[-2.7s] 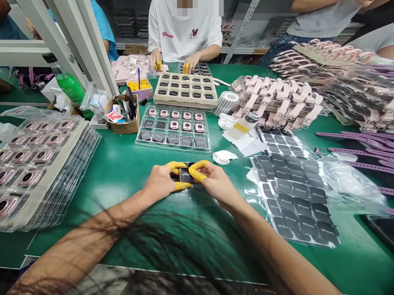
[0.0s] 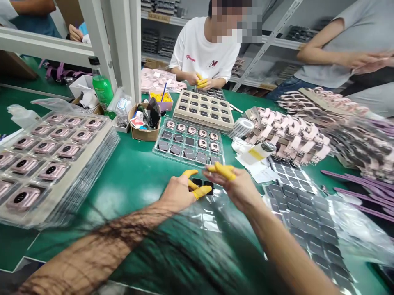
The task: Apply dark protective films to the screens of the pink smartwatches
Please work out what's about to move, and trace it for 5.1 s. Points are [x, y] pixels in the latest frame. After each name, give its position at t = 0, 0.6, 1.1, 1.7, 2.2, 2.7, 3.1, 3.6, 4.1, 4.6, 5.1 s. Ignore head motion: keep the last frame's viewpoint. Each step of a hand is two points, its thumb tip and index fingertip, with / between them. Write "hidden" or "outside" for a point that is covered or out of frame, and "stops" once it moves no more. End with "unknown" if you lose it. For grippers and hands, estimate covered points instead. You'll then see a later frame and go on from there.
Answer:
pink smartwatch: [211, 169] [214, 189] [217, 189] [212, 189] [209, 189] [211, 187] [211, 187] [208, 188] [207, 189] [212, 189] [210, 184]
white cleaning cloth: [245, 178] [245, 178] [247, 182] [237, 175] [202, 186] [214, 176] [223, 180] [203, 184] [205, 184] [239, 180] [239, 180]
dark protective film: [208, 188] [213, 188] [217, 189] [214, 189] [214, 189] [213, 188] [212, 188] [212, 188] [212, 188] [211, 188] [214, 184]
clear plastic backing sheet: [212, 210] [221, 205] [228, 201] [225, 209] [221, 213] [222, 209] [220, 205] [221, 207] [222, 209] [223, 211] [223, 204]
left hand: [211, 190]/[200, 173] [213, 207]/[206, 182] [215, 205]/[206, 183] [210, 203]/[204, 183] [209, 204]/[203, 185] [209, 203]/[202, 183] [209, 202]/[200, 181] [208, 202]/[201, 183] [206, 202]/[201, 184] [211, 201]/[201, 183] [213, 201]/[200, 178]
right hand: [207, 165]/[207, 166] [207, 188]/[208, 187] [233, 184]/[231, 182] [228, 178]/[228, 176] [210, 186]/[208, 186] [216, 178]/[215, 177] [216, 179]/[214, 179] [208, 180]/[208, 183] [205, 179]/[207, 184] [212, 185]/[211, 180] [218, 182]/[216, 181]

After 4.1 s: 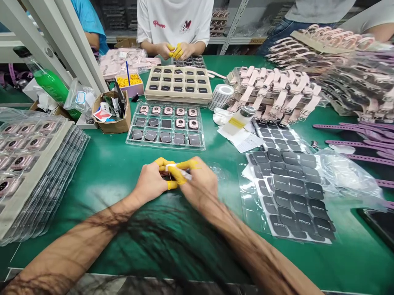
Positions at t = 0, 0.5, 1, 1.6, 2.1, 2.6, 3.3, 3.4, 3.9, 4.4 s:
white cleaning cloth: [174, 168] [214, 157] stops
dark protective film: [188, 170] [189, 170] [188, 166] [179, 173] [178, 174] [178, 174] [178, 178] [179, 178] [180, 171] [180, 170]
clear plastic backing sheet: [197, 189] [197, 190] [195, 185] [186, 191] [187, 192] [187, 193] [184, 198] [183, 198] [186, 193] [185, 191]
left hand: [181, 185]/[176, 168] [184, 184]/[176, 167] [184, 184]/[174, 163] [184, 186]/[180, 166] [183, 186]/[180, 166] [185, 186]/[180, 167] [179, 170]/[180, 170] [181, 173]/[182, 166] [185, 184]/[180, 165] [183, 180]/[179, 163]
right hand: [177, 163]/[182, 167] [188, 167]/[188, 161] [189, 163]/[191, 162] [176, 173]/[182, 169] [176, 175]/[183, 170] [177, 174]/[184, 165] [177, 174]/[180, 168] [177, 174]/[181, 167] [178, 172]/[186, 162] [177, 171]/[185, 163]

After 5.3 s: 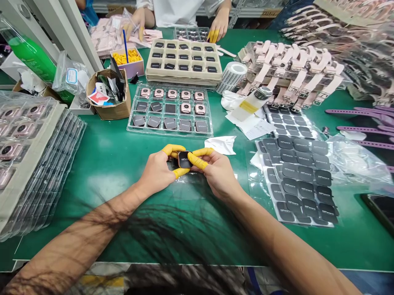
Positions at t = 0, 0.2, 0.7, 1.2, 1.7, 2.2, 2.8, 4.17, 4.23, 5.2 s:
pink smartwatch: [185, 160] [185, 160] [184, 160] [183, 159] [191, 127] [180, 104] [170, 107] stops
pink smartwatch: [185, 107] [185, 107] [185, 107] [185, 107] [185, 107] [185, 107] [185, 107] [181, 163] stops
white cleaning cloth: [220, 145] [220, 145] [220, 145] [220, 145] [220, 145] [220, 145] [220, 145] [220, 145] [220, 145] [181, 155]
dark protective film: [185, 160] [185, 160] [184, 160] [183, 157] [191, 127] [180, 116] [170, 106] stops
clear plastic backing sheet: [191, 182] [191, 182] [191, 182] [190, 179] [200, 178] [193, 181] [194, 178] [202, 186] [202, 186] hidden
left hand: [189, 169]/[185, 152] [189, 169]/[186, 152] [188, 169]/[185, 152] [189, 163]/[184, 156] [186, 170]/[182, 145] [183, 168]/[187, 164] [185, 164]/[187, 157] [190, 175]/[185, 155] [190, 175]/[185, 155] [186, 175]/[187, 159]
right hand: [186, 160]/[191, 157] [185, 161]/[190, 157] [184, 159]/[190, 157] [185, 158]/[184, 152] [189, 120]/[194, 119] [182, 113]/[187, 110] [187, 106]/[190, 105] unknown

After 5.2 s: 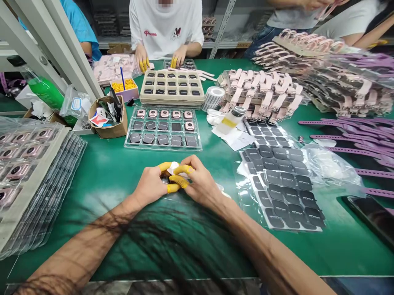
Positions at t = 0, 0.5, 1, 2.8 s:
white cleaning cloth: [174, 168] [174, 166] [168, 169] [210, 154]
right hand: [176, 175]/[177, 174] [177, 174]/[175, 173] [174, 174]/[172, 172] [180, 171]/[175, 163]

